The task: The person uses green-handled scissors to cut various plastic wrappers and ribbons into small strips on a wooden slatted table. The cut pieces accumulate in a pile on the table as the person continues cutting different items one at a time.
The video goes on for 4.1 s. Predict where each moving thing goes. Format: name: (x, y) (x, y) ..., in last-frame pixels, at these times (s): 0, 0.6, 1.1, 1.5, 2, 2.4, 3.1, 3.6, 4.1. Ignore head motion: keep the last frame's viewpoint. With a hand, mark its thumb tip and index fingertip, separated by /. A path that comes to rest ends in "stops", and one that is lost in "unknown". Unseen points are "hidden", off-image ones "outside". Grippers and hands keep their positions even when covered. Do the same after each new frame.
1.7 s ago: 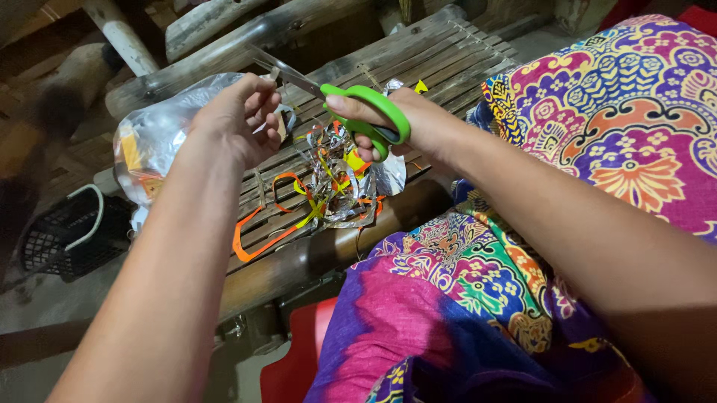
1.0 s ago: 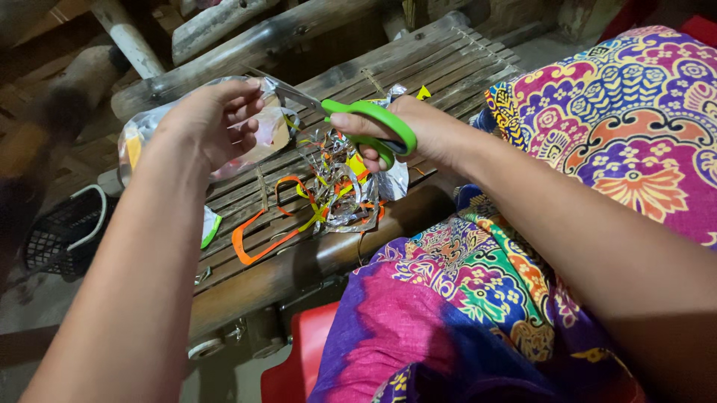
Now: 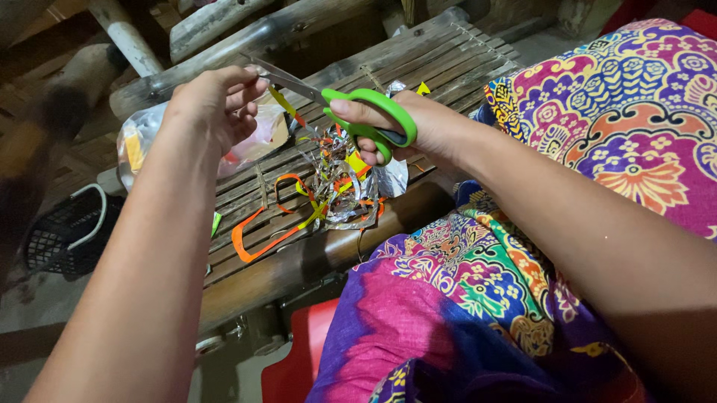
narrow silver and yellow wrapper strip: (272, 90) (268, 93) (274, 97) (282, 103) (279, 94) (286, 89) (285, 88) stops
left hand: (251, 72)/(254, 77) (252, 79)/(252, 85) (254, 81)/(254, 87) (263, 86)/(267, 92) (256, 73)/(260, 79) (269, 84)/(275, 88) (278, 85)/(282, 90) (261, 68)/(264, 78) (270, 82)/(274, 87)

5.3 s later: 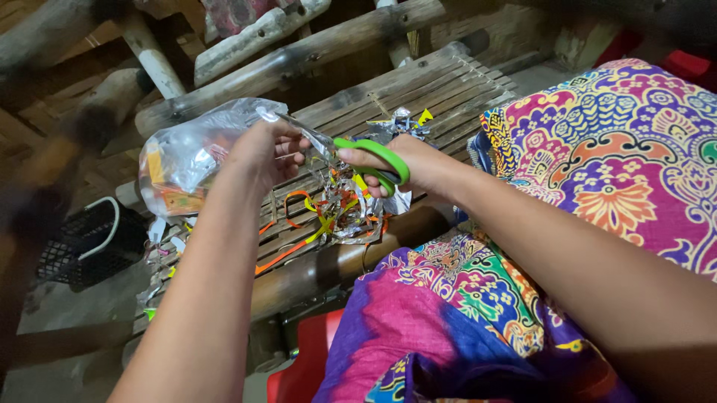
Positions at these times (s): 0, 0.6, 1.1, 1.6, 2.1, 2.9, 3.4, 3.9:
green-handled scissors: (357, 153) (357, 152) (353, 162) (354, 184) (355, 181) (356, 175) stops
narrow silver and yellow wrapper strip: (305, 132) (312, 137) (290, 133) (297, 144) (306, 151) (313, 150) (302, 134) (296, 139)
left hand: (296, 132)/(297, 135) (298, 136)/(301, 137) (270, 122)/(283, 136) (284, 134)/(289, 140) (283, 140)/(292, 143) (301, 144)/(310, 151) (287, 145)/(294, 150) (259, 147)/(266, 149)
right hand: (343, 155)/(376, 190) (343, 146)/(362, 178) (335, 158)/(361, 190) (334, 182)/(370, 219) (335, 180)/(371, 212) (336, 172)/(364, 202) (340, 173)/(375, 205) (339, 174)/(379, 207)

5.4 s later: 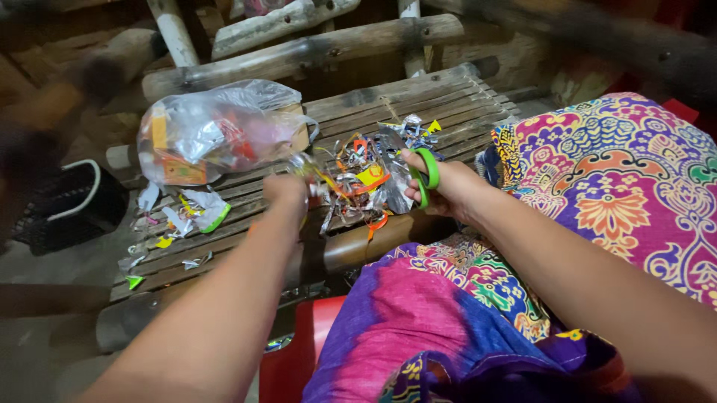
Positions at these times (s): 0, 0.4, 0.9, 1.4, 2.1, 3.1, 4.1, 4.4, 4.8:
green-handled scissors: (421, 170) (423, 164) (425, 158) (416, 153) (412, 164) (390, 161) (391, 165) (390, 167) (371, 151)
tangle of cut wrapper strips: (345, 185) (321, 184) (346, 201) stops
orange and silver wrapper piece: (395, 188) (395, 188) (392, 184) (343, 131) (314, 177) (307, 148) (315, 165) stops
white and yellow printed wrapper piece: hidden hidden hidden hidden hidden hidden (338, 225) (331, 222) (290, 132)
left hand: (306, 177)/(289, 182) (316, 177)/(299, 179) (383, 192)/(378, 189) (337, 154)/(333, 147) (305, 187)/(301, 186) (292, 149)/(314, 140) (314, 213)/(306, 227) (329, 206)/(328, 213) (286, 135)/(290, 135)
right hand: (405, 152)/(412, 180) (409, 146)/(417, 176) (411, 141)/(416, 173) (401, 134)/(408, 172) (395, 158)/(404, 176) (372, 156)/(381, 178) (373, 159)/(380, 181) (369, 159)/(377, 181) (380, 126)/(371, 189)

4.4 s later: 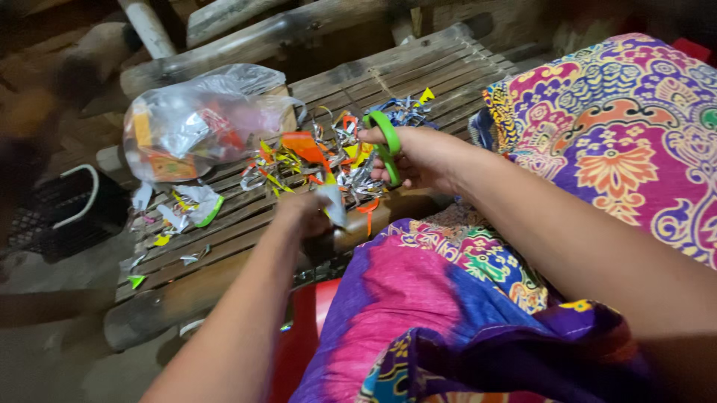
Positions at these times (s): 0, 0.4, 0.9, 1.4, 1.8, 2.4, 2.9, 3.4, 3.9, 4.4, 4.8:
green-handled scissors: (383, 141) (359, 125) (357, 135) (359, 137) (364, 141) (365, 138) (366, 140) (369, 142) (373, 140) (361, 143) (368, 143)
white and yellow printed wrapper piece: (332, 205) (279, 114) (304, 122) (312, 125) (316, 128) (322, 126) (325, 126) (327, 129) (332, 124) (319, 142) (327, 133)
left hand: (328, 189)/(328, 196) (275, 117)/(279, 117) (303, 124)/(301, 131) (314, 128)/(309, 138) (313, 130)/(308, 139) (329, 131)/(328, 136) (333, 127)/(330, 136) (341, 133)/(339, 139) (349, 133)/(348, 147) (301, 109)/(301, 123) (320, 123)/(315, 129)
right hand: (360, 134)/(372, 158) (365, 96)/(363, 167) (353, 113)/(360, 164) (352, 120)/(366, 165) (352, 124)/(364, 156) (358, 120)/(363, 158) (354, 122)/(364, 156) (353, 123)/(361, 157) (359, 116)/(361, 153) (348, 126)/(354, 158) (353, 126)/(352, 143)

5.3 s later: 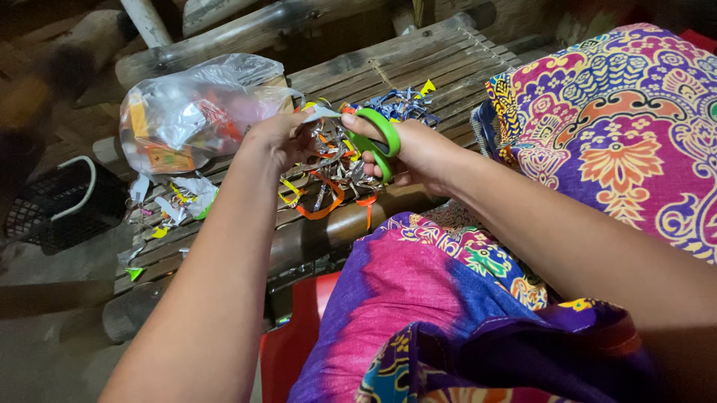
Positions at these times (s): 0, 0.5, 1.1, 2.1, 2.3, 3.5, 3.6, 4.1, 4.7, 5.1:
white and yellow printed wrapper piece: (320, 114) (323, 119) (323, 133) (317, 159) (316, 164) (313, 170) stops
left hand: (312, 113)/(309, 117) (317, 116)/(316, 123) (307, 118)/(313, 127) (315, 115)/(312, 119) (314, 118)/(311, 118) (301, 128)/(311, 134) stops
right hand: (347, 116)/(355, 145) (348, 120)/(354, 148) (343, 136)/(353, 161) (348, 123)/(365, 166) (350, 123)/(363, 163) (335, 112)/(350, 158) (335, 114)/(353, 159) (338, 123)/(358, 168) (335, 128)/(354, 163) (335, 130)/(351, 164)

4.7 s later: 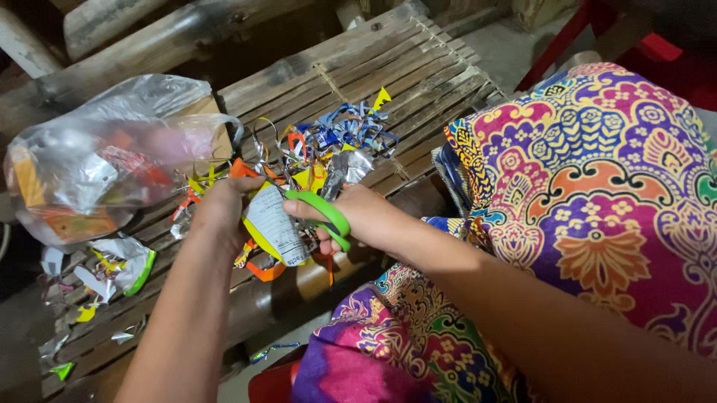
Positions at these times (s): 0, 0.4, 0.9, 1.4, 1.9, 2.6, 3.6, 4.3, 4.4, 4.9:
green-handled scissors: (315, 212) (316, 212) (315, 206) (310, 205) (312, 207) (306, 214) (307, 212) (310, 208) (310, 207) (317, 192)
orange and silver wrapper piece: (241, 169) (241, 169) (241, 169) (241, 169) (241, 169) (241, 169) (241, 169) (219, 164) (202, 153) (222, 133)
white and yellow printed wrapper piece: (274, 225) (273, 224) (276, 220) (285, 223) (282, 226) (280, 232) (280, 222) (282, 221) (281, 223) (290, 208)
left hand: (258, 176)/(269, 181) (256, 178)/(269, 181) (256, 175)/(268, 180) (247, 167)/(256, 177) (247, 172)/(253, 180) (241, 169)/(249, 185) (234, 165)/(272, 176) (235, 162)/(239, 160) (234, 158)/(236, 160) (243, 136)/(238, 143)
right hand: (289, 208)/(317, 233) (289, 209)/(314, 232) (289, 204)/(318, 235) (286, 204)/(318, 231) (287, 197)/(305, 228) (279, 210)/(313, 243) (281, 206)/(309, 234) (283, 207)/(309, 235) (285, 203)/(308, 234) (296, 179)/(310, 210)

